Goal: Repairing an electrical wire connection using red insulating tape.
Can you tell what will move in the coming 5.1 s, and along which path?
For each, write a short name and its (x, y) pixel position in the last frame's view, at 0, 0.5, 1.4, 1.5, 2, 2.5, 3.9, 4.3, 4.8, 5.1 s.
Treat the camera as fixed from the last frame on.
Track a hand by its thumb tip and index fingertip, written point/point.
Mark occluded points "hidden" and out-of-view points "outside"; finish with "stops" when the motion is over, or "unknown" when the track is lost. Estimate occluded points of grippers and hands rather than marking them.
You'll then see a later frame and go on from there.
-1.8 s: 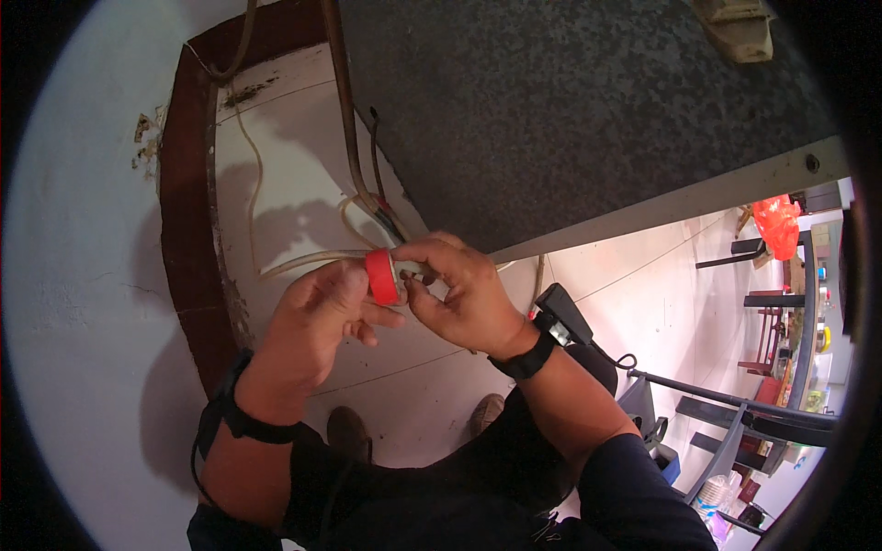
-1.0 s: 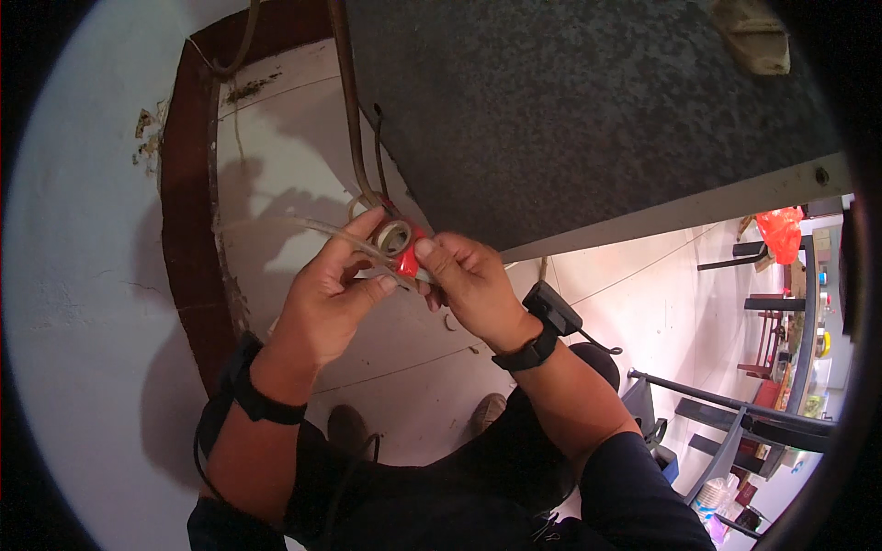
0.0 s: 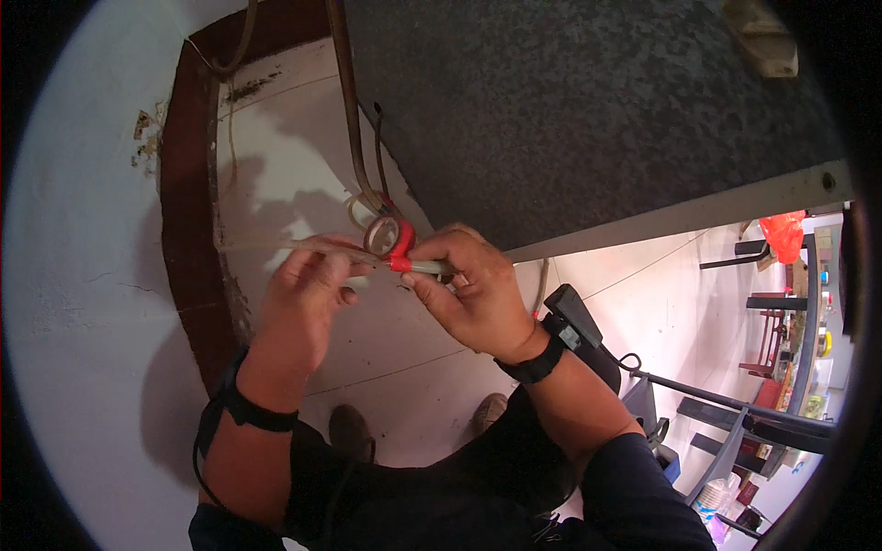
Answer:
red insulating tape roll: (389, 238) (411, 238) (410, 257) (411, 257) (409, 253) (384, 259) (367, 306) (365, 276) (364, 288) (356, 269)
pale spliced electrical wire: (380, 262) (379, 263) (372, 274) (374, 276) (381, 283) (375, 285) (367, 272) (391, 281) (342, 300) (387, 297)
left hand: (353, 262)/(358, 245) (332, 259)/(339, 246) (382, 282)/(386, 273) (385, 284)/(388, 276) (388, 295)/(394, 220) (375, 294)/(377, 271) (364, 327)/(361, 337) (344, 294)/(358, 293) (367, 324)/(349, 255) (364, 302)/(346, 262)
right hand: (410, 281)/(414, 258) (405, 281)/(398, 261) (396, 298)/(390, 278) (397, 298)/(390, 276) (402, 299)/(390, 299) (394, 300)/(393, 303) (395, 285)/(387, 263) (393, 296)/(386, 270) (389, 310)/(388, 286) (385, 313)/(386, 291)

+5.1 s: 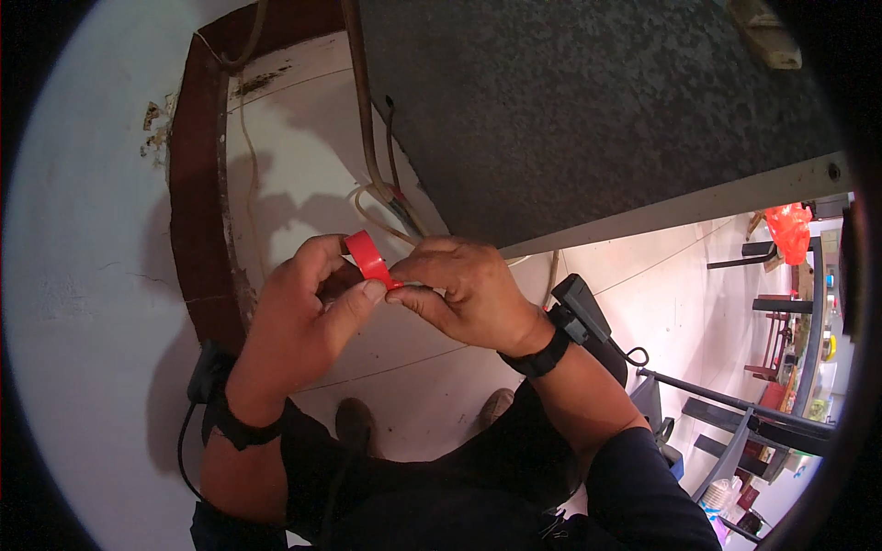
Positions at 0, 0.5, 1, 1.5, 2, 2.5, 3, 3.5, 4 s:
red insulating tape roll: (367, 258) (369, 254) (399, 249) (396, 247) (410, 234) (394, 256) (389, 271) (406, 291) (405, 308)
pale spliced electrical wire: (397, 287) (388, 278) (383, 285) (381, 276) (394, 262) (391, 270) (390, 268) (406, 240) (407, 259)
left hand: (375, 290)/(357, 250) (360, 287)/(347, 277) (376, 295)/(373, 288) (367, 285)/(362, 274) (409, 290)/(386, 225) (398, 289)/(397, 222) (407, 298)/(397, 233) (416, 321)/(409, 262) (415, 345)/(411, 278)
right hand: (395, 302)/(396, 281) (392, 294)/(397, 274) (397, 272)/(408, 268) (405, 278)/(407, 263) (431, 264)/(424, 259) (421, 290)/(417, 272) (421, 282)/(408, 248) (427, 254)/(424, 237) (425, 276)/(417, 265)

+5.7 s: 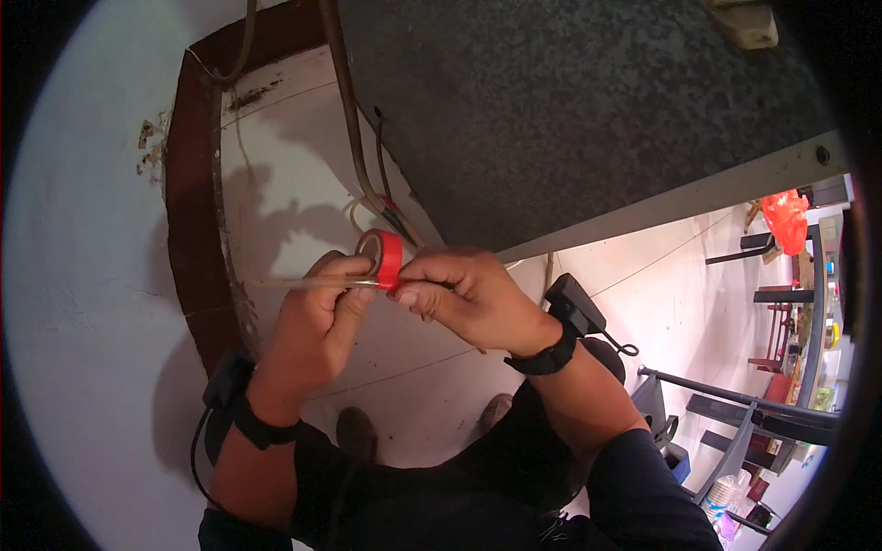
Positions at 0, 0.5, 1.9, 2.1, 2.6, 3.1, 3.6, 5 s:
red insulating tape roll: (379, 256) (373, 303) (379, 259) (375, 269) (380, 309) (386, 307) (391, 325) (403, 283)
pale spliced electrical wire: (371, 284) (374, 272) (368, 288) (369, 286) (374, 274) (369, 270) (416, 314) (396, 313)
left hand: (365, 290)/(375, 271) (359, 319)/(360, 320) (370, 297)/(374, 268) (371, 303)/(376, 283) (385, 341)/(371, 329) (374, 322)/(374, 327) (351, 299)/(367, 276) (394, 324)/(387, 312)
right hand: (399, 298)/(398, 297) (397, 286)/(401, 269) (397, 291)/(388, 303) (391, 304)/(389, 289) (400, 282)/(402, 261) (401, 335)/(381, 273) (400, 366)/(381, 289) (407, 274)/(399, 236)

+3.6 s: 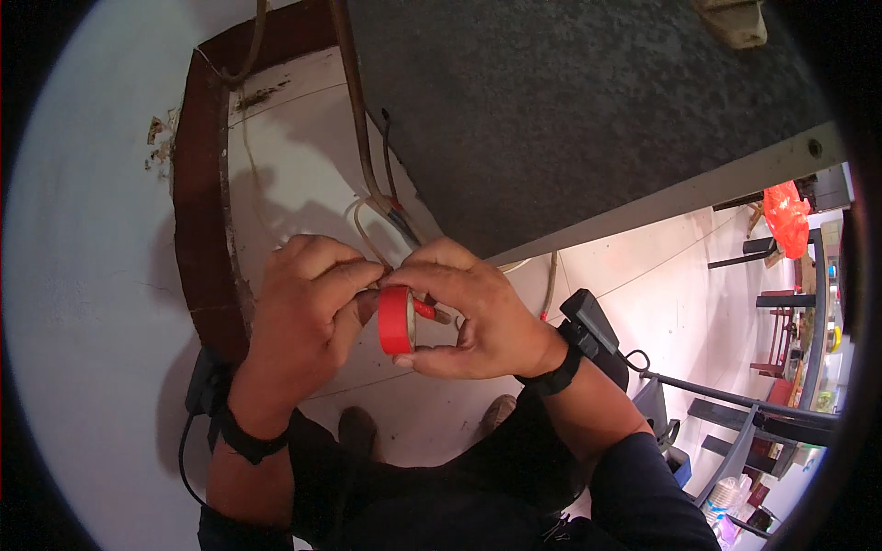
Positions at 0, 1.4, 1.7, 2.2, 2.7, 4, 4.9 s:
red insulating tape roll: (397, 320) (409, 279) (390, 266) (401, 288) (405, 279) (398, 296) (410, 289)
pale spliced electrical wire: (422, 310) (402, 308) (385, 286) (391, 287) (392, 276) (397, 249) (383, 258)
left hand: (358, 294)/(374, 271) (399, 319)/(393, 307) (380, 302)/(372, 286) (387, 298)/(379, 288) (382, 291)/(373, 281) (416, 307)/(407, 272) (390, 271)/(394, 267)
right hand: (405, 361)/(387, 284) (414, 270)/(405, 234) (415, 300)/(403, 254) (405, 315)/(398, 264) (409, 309)/(403, 262) (411, 261)/(410, 253) (409, 324)/(403, 253)

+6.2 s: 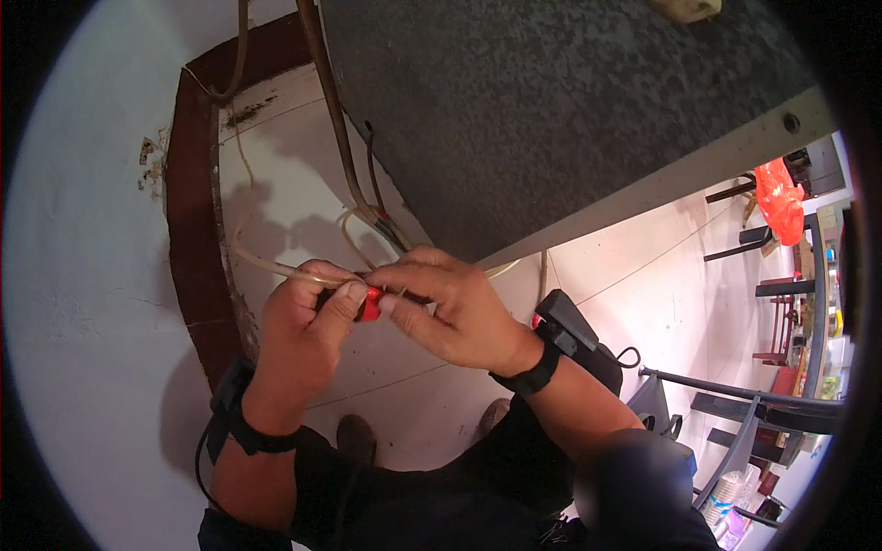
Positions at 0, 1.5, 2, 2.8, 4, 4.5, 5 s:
red insulating tape roll: (365, 303) (393, 300) (408, 269) (386, 278) (391, 302) (392, 305) (385, 298)
pale spliced electrical wire: (361, 288) (363, 272) (373, 295) (373, 300) (381, 250) (385, 268) (376, 272)
left hand: (359, 287)/(362, 294) (368, 283)/(367, 276) (358, 286)/(363, 292) (359, 287)/(364, 295) (411, 321)/(400, 274) (407, 322)/(395, 279) (395, 317)/(388, 283)
right hand: (392, 299)/(378, 266) (394, 331)/(380, 258) (410, 289)/(386, 258) (395, 282)/(384, 242) (397, 265)/(393, 248) (408, 278)/(397, 263) (412, 285)/(396, 268)

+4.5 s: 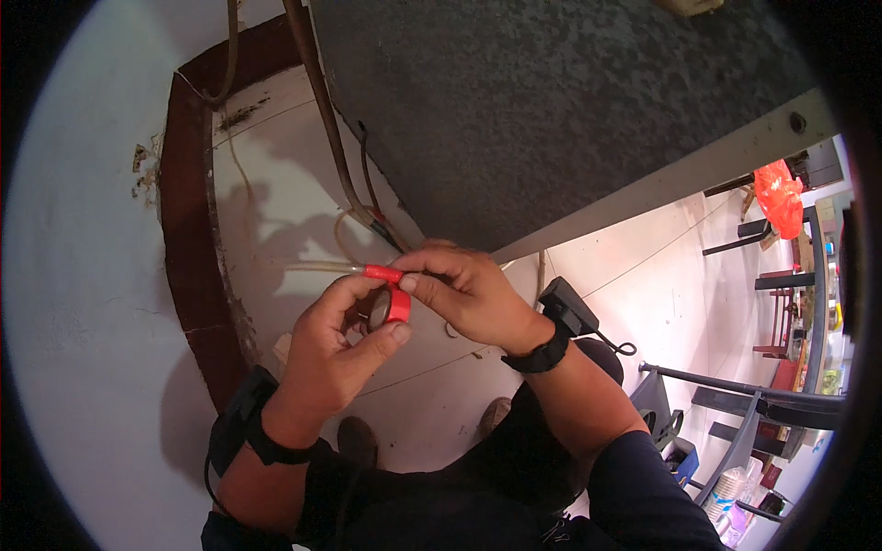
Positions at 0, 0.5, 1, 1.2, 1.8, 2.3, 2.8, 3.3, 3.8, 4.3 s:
red insulating tape roll: (389, 310) (381, 303) (382, 306) (376, 300) (379, 320) (398, 296) (391, 284) (371, 287) (371, 303) (367, 315)
pale spliced electrical wire: (380, 273) (371, 277) (364, 277) (354, 272) (349, 281) (357, 297) (380, 308) (367, 288) stops
left hand: (404, 327)/(392, 283) (392, 323)/(385, 287) (394, 327)/(384, 287) (387, 319)/(375, 279) (340, 283)/(351, 283) (364, 301)/(367, 302) (380, 311)/(379, 306) (377, 301)/(368, 261) (385, 324)/(388, 288) (365, 320)/(378, 303)
right hand: (404, 282)/(393, 267) (409, 289)/(392, 272) (401, 286)/(391, 267) (399, 304)/(386, 267) (386, 361)/(371, 285) (398, 342)/(390, 273) (396, 259)/(388, 266) (393, 303)/(375, 254) (394, 292)/(378, 268) (395, 289)/(383, 268)

